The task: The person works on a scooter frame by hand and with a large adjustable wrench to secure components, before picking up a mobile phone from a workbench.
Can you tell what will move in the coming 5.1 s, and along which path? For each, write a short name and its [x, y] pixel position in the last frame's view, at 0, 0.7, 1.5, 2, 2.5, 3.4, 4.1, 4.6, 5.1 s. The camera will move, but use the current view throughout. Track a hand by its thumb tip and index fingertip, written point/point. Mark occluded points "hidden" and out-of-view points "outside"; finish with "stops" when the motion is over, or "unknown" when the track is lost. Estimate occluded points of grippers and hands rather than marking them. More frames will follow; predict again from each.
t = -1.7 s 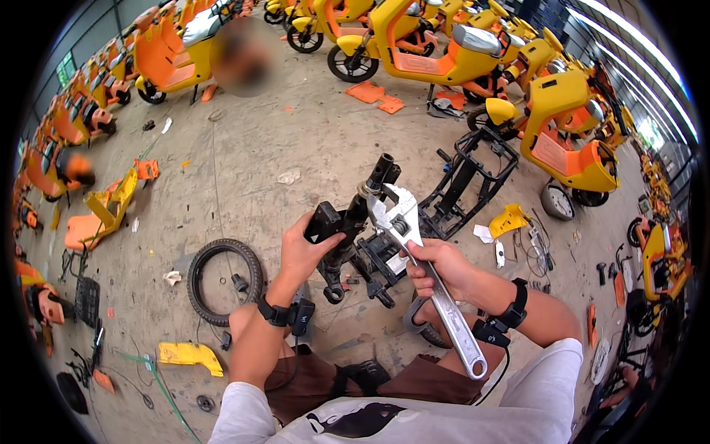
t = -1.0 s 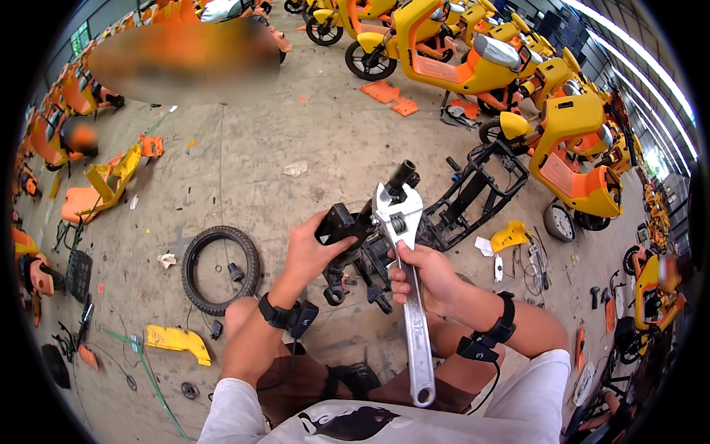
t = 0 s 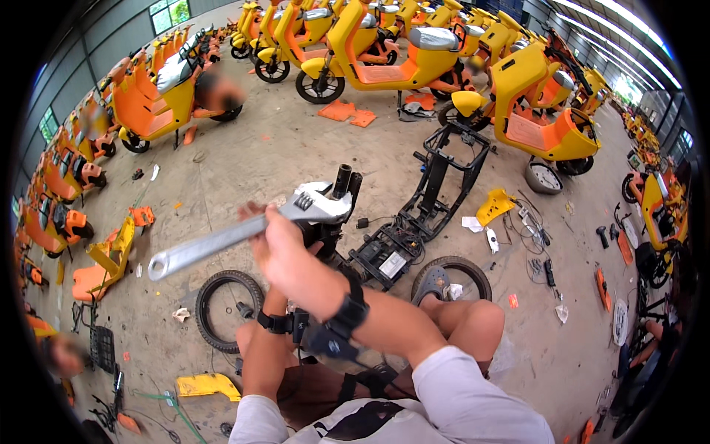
large silver adjustable wrench: [255, 226] [403, 283] [385, 278] [258, 219] [394, 275] [362, 277] [299, 275] [424, 257] [426, 259]
left hand: [310, 242]/[300, 224] [324, 243]/[307, 229] [325, 242]/[306, 229] [305, 232]/[287, 217] [324, 246]/[307, 228] [323, 245]/[308, 231] [298, 241]/[303, 236] [305, 261]/[272, 233] [421, 293]/[419, 298]
right hand: [270, 205]/[262, 205] [380, 245]/[379, 261] [358, 229]/[359, 246] [276, 205]/[265, 207] [390, 233]/[376, 253] [352, 228]/[347, 250] [315, 228]/[300, 234] [427, 218]/[419, 226] [439, 219]/[427, 209]

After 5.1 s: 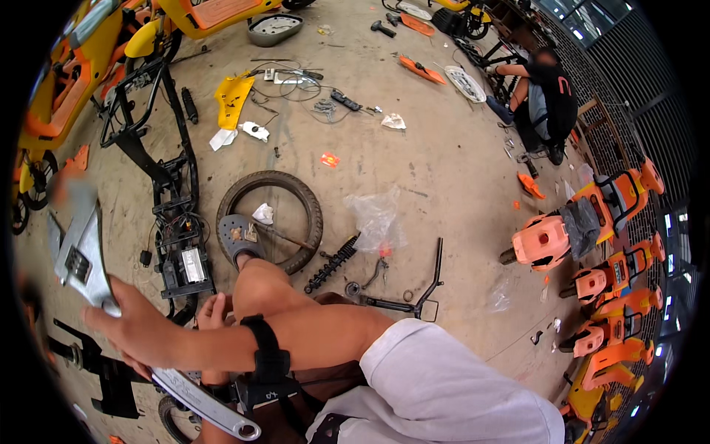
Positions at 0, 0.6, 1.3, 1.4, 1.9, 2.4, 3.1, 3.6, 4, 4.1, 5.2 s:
large silver adjustable wrench: [139, 346] [143, 364] [147, 374] [149, 371] [146, 376] [151, 376] [158, 375] [174, 362] [165, 385] [160, 393] [146, 436]
left hand: [216, 299]/[223, 300] [236, 292]/[239, 290] [233, 282]/[239, 275] [240, 283]/[242, 278] [235, 286]/[241, 286] [225, 284]/[241, 282] [212, 308]/[226, 297] [129, 408]/[147, 408] [115, 391]/[100, 388] [117, 390]/[102, 389] [118, 389]/[105, 379]
right hand: [89, 311]/[87, 294] [106, 344]/[99, 316] [108, 360]/[115, 354] [110, 361]/[118, 355] [109, 364]/[108, 354] [114, 370]/[125, 366] [123, 359]/[134, 363] [142, 341]/[156, 350] [134, 374]/[153, 380] [128, 382]/[147, 388] [87, 390]/[98, 403]

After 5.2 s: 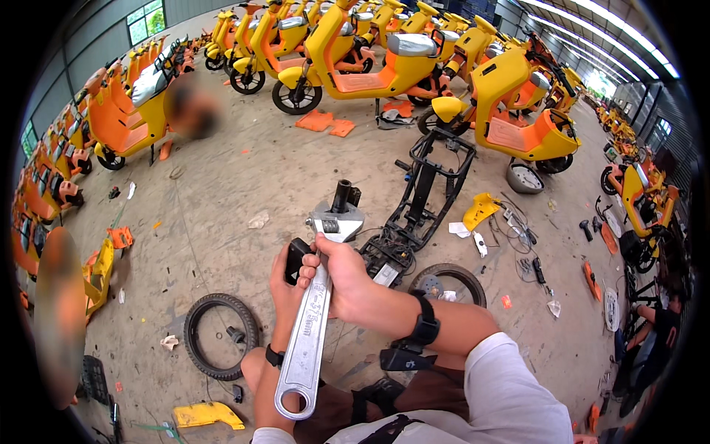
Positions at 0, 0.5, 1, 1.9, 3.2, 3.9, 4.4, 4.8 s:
large silver adjustable wrench: [314, 305] [255, 229] [295, 305] [382, 303] [396, 306] [316, 305] [254, 218] [333, 312]
left hand: [305, 264]/[296, 247] [303, 263]/[289, 247] [262, 276]/[271, 249] [309, 264]/[287, 247] [313, 265]/[289, 246] [303, 266]/[289, 250] [308, 263]/[282, 246] [302, 266]/[285, 250]
right hand: [319, 235]/[315, 249] [279, 209]/[265, 213] [317, 252]/[298, 266] [357, 250]/[343, 270] [376, 257]/[367, 285] [322, 244]/[309, 269] [274, 197]/[256, 207] [324, 252]/[319, 283]

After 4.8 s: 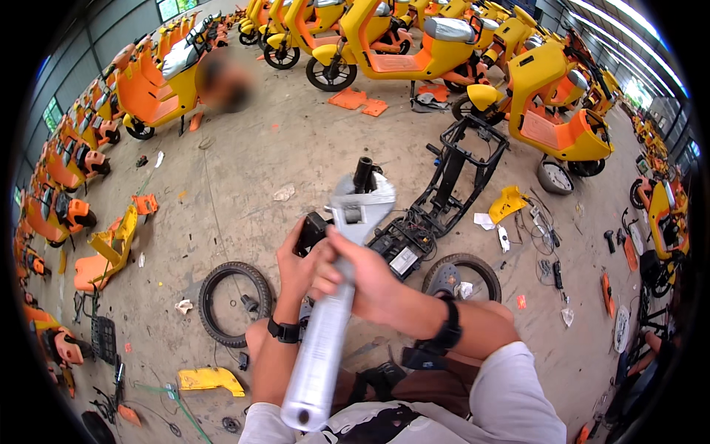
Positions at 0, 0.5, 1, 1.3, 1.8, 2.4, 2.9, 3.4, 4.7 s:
large silver adjustable wrench: [337, 289] [401, 295] [375, 286] [279, 221] [272, 255] [387, 271] [397, 273] [416, 277] [474, 399]
left hand: [316, 239]/[302, 222] [325, 241]/[303, 220] [324, 239]/[305, 221] [314, 238]/[301, 219] [311, 249]/[298, 230] [308, 239]/[289, 217] [309, 239]/[285, 214] [310, 240]/[284, 214] [270, 244]/[258, 224]
right hand: [336, 227]/[327, 258] [384, 240]/[386, 276] [366, 219]/[363, 251] [305, 187]/[293, 207] [288, 202]/[276, 230] [393, 222]/[387, 257] [394, 232]/[391, 263] [425, 227]/[416, 259] [470, 393]/[475, 398]

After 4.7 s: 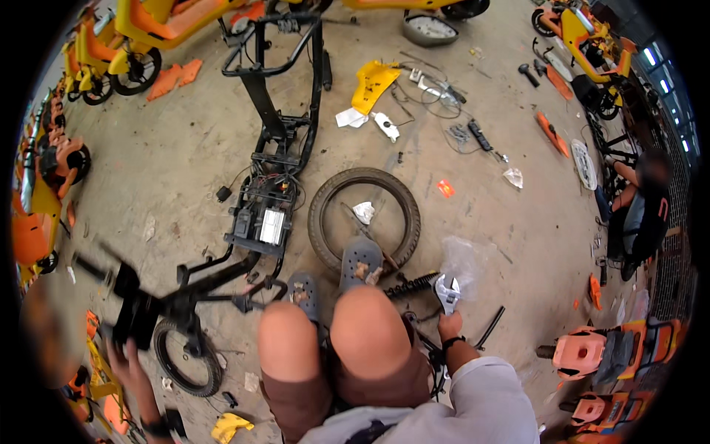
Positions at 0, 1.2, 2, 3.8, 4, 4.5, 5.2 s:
left hand: [129, 335]/[116, 322] [236, 269]/[238, 282] [471, 32]/[470, 37] outside outside outside [582, 23]/[581, 24]
right hand: [442, 310]/[451, 310] [571, 356]/[570, 366] [603, 138]/[600, 145] outside/[541, 2] outside [566, 14]/[565, 15] [611, 52]/[610, 53]

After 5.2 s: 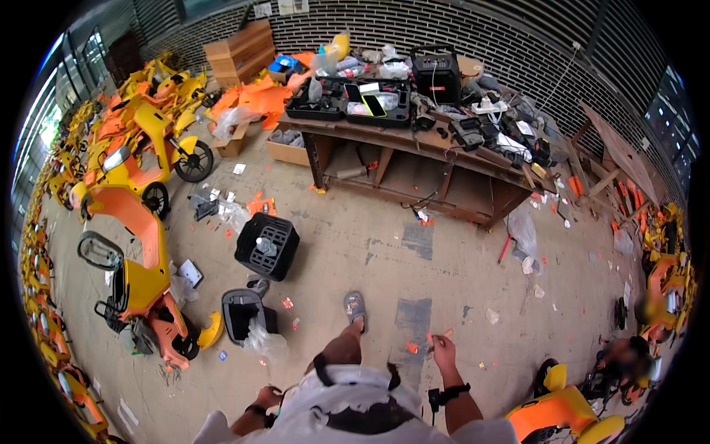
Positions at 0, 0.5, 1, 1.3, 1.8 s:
left hand: [284, 396]/[281, 392] [285, 255]/[284, 255] [315, 245]/[314, 249] [307, 231]/[308, 235] [300, 240]/[302, 242]
right hand: [433, 340]/[430, 338] [404, 179]/[407, 179] [378, 123]/[387, 122] [389, 126]/[389, 127] [381, 119]/[389, 125]

